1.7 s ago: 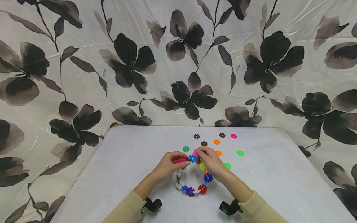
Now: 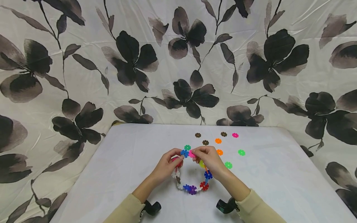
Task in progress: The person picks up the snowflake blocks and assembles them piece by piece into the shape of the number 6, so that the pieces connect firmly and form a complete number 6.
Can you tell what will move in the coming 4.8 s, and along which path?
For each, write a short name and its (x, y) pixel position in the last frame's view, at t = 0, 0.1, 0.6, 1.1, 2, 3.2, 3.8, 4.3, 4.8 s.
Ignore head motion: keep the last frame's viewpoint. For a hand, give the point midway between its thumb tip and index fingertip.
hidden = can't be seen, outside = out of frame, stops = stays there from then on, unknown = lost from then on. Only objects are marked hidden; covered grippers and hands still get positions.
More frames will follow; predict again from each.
multicolored snowflake block chain: (192, 174) (192, 174) (194, 175) (195, 174) (195, 175) (194, 175) (194, 171) (196, 164) (197, 163)
right hand: (186, 151) (186, 152) (187, 155) (188, 155) (192, 153) (205, 163) (202, 162) (202, 154) (203, 154)

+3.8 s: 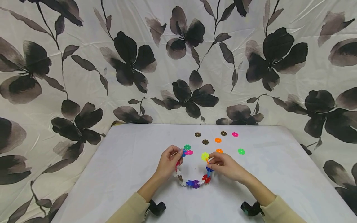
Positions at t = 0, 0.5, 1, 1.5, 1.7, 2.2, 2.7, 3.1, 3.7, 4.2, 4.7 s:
multicolored snowflake block chain: (194, 171) (196, 164) (196, 163) (196, 163) (196, 163) stops
left hand: (179, 151) (181, 149) (180, 149) (182, 149) (182, 150) (181, 150) (181, 150) (181, 150) (183, 152) (184, 154) (185, 155)
right hand: (202, 162) (202, 154) (202, 154) (200, 154) (200, 154) (199, 154) (199, 153) (198, 152) (198, 153) (197, 155) (197, 157)

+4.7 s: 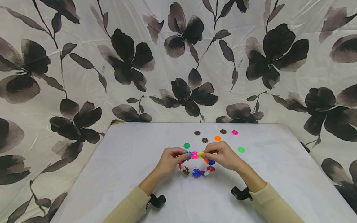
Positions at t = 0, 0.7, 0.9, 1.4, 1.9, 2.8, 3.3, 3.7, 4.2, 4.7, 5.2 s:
pink snowflake block: (235, 133) (235, 133) (235, 133) (235, 133) (235, 133) (235, 133) (235, 132) (235, 135) (230, 137) (216, 137) (196, 144)
left hand: (184, 154) (185, 153) (183, 156) (177, 160) (177, 161) (177, 161) (177, 160) (177, 160) (178, 160) (179, 160) (181, 160)
right hand: (196, 156) (196, 155) (196, 155) (198, 154) (202, 149) (232, 137) (229, 132) (229, 135) (224, 138) (209, 136) (188, 144)

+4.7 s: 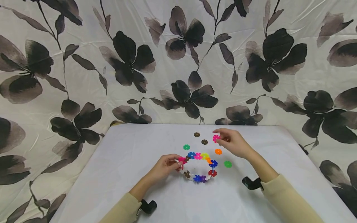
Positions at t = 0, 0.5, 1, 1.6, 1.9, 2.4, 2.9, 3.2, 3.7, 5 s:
pink snowflake block: (216, 138) (197, 145) (189, 146) (186, 150) (187, 151) (187, 151) (187, 153) stops
right hand: (209, 138) (188, 145) (181, 148) (180, 152) (180, 152) (180, 153) (179, 154) (179, 154) (180, 155) (209, 139)

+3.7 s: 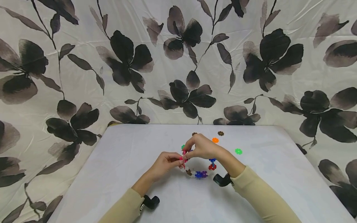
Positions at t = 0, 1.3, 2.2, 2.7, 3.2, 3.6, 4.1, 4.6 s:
orange snowflake block: (217, 151) (217, 151) (217, 151) (217, 151) (219, 152) (218, 148) (204, 142) (186, 148)
right hand: (178, 156) (207, 139) (212, 150) (211, 151) (210, 154) (208, 150) (195, 139) (180, 147)

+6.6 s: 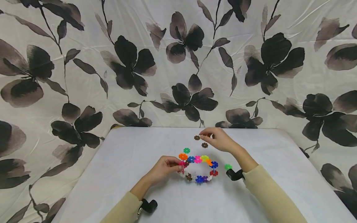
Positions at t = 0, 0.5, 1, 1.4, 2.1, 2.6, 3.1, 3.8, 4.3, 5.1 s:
brown snowflake block: (205, 145) (204, 145) (205, 148) (209, 150) (212, 152) (212, 149) (208, 142) (192, 148) (189, 150) (186, 150)
right hand: (194, 137) (199, 144) (200, 147) (202, 151) (204, 149) (205, 148) (200, 141) (185, 149) (181, 152) (177, 152)

